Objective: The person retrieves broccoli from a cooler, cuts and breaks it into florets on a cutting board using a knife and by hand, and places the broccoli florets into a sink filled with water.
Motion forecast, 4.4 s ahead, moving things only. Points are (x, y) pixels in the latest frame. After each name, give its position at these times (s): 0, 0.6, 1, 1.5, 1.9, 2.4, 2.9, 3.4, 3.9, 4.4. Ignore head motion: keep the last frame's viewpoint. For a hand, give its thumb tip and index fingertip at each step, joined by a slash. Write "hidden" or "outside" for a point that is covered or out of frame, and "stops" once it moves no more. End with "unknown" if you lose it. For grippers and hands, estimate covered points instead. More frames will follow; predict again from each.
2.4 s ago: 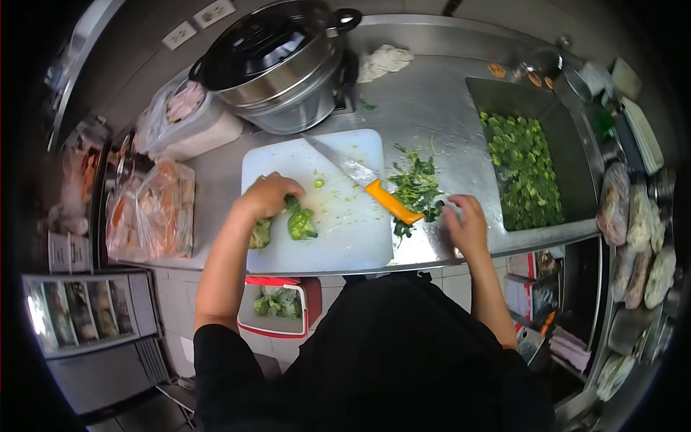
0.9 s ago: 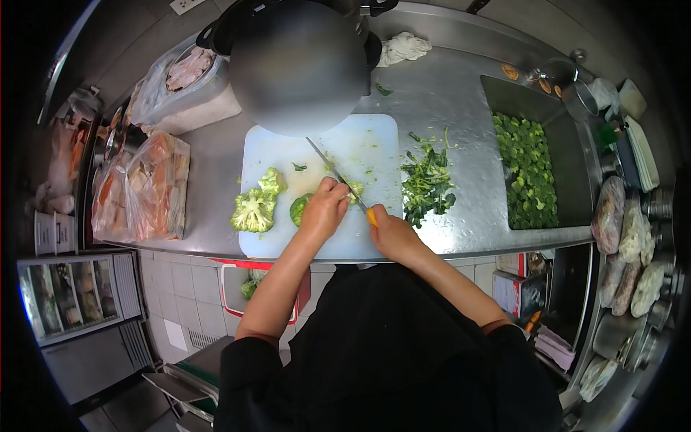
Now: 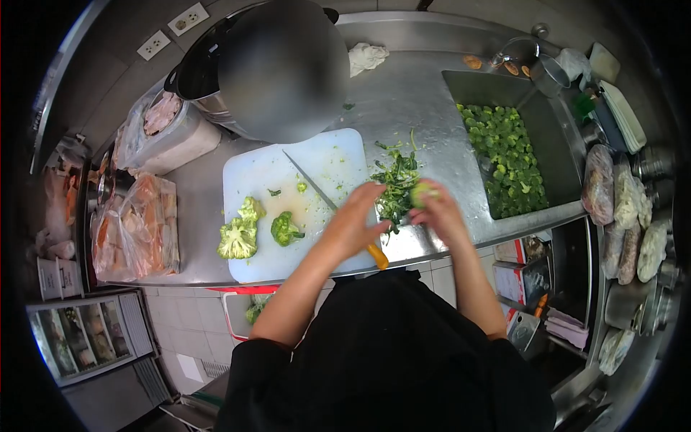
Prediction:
yellow-handled knife: (333, 205) (320, 214) (324, 219) (310, 214) (307, 213) (336, 193) (335, 183) stops
dark green broccoli piece: (285, 228) (300, 218) (292, 225) (315, 217) (317, 215) (312, 201) (386, 199) hidden hidden hidden
left hand: (389, 222)/(387, 192) (296, 216)/(287, 197) (287, 229)/(281, 224) (312, 231)/(306, 224) (310, 229)/(305, 222) (313, 219)/(298, 202) (384, 208)/(379, 184) (469, 198)/(464, 168) (215, 233)/(203, 228) (228, 252)/(216, 235)
right hand: (422, 191)/(419, 179) (331, 222)/(333, 210) (341, 245)/(343, 218) (333, 244)/(332, 223) (332, 240)/(334, 228) (349, 219)/(351, 202) (392, 201)/(379, 194) (499, 198)/(489, 194) (317, 215)/(309, 198) (253, 209)/(239, 191)

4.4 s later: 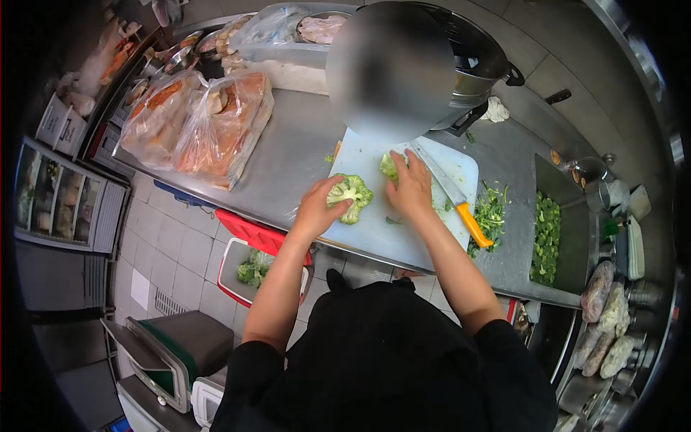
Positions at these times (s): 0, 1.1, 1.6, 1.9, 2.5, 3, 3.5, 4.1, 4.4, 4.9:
large broccoli chunk: (349, 197) (380, 200) (384, 217) (385, 223) (408, 217) (515, 247) (526, 219) (462, 202) (461, 204) (485, 220)
left hand: (349, 200)/(340, 177) (394, 211)/(376, 174) (389, 212)/(397, 188) (404, 216)/(395, 205) (428, 199)/(413, 204) (530, 237)/(526, 233) (540, 218)/(536, 195) (478, 195)/(464, 178) (473, 183)/(468, 179) (505, 211)/(498, 195)
right hand: (394, 175)/(396, 152) (400, 211)/(404, 211) (407, 224)/(404, 207) (416, 228)/(414, 216) (418, 215)/(421, 203) (538, 238)/(534, 237) (534, 229)/(534, 220) (475, 211)/(478, 217) (481, 212)/(477, 217) (492, 218)/(490, 224)

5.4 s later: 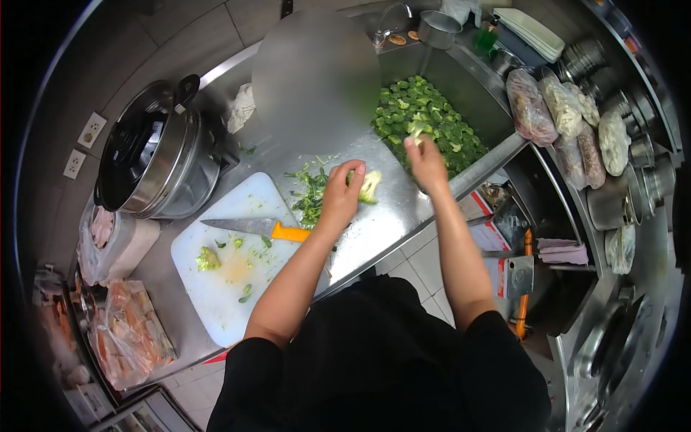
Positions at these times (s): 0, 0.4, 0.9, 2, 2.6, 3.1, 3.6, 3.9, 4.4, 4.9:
yellow-handled knife: (262, 227) (265, 230) (234, 261) (215, 298) (211, 305) (215, 289) (213, 279) (209, 286) (213, 277) (239, 248)
large broccoli chunk: (367, 186) (248, 247) (220, 305) (220, 304) (220, 308) (217, 304) (218, 289) (220, 293) (213, 292) (223, 279)
left hand: (362, 167)/(361, 162) (249, 246)/(239, 236) (216, 313)/(211, 310) (218, 313)/(214, 308) (221, 316)/(216, 316) (218, 304)/(207, 305) (215, 290)/(208, 289) (214, 290)/(209, 290) (216, 291)/(204, 289) (227, 272)/(218, 267)
right hand: (406, 138)/(416, 140) (304, 230)/(293, 204) (261, 279)/(249, 260) (241, 311)/(242, 299) (234, 321)/(234, 306) (230, 305)/(234, 292) (235, 291)/(236, 277) (231, 296)/(232, 282) (239, 292)/(240, 279) (243, 274)/(244, 256)

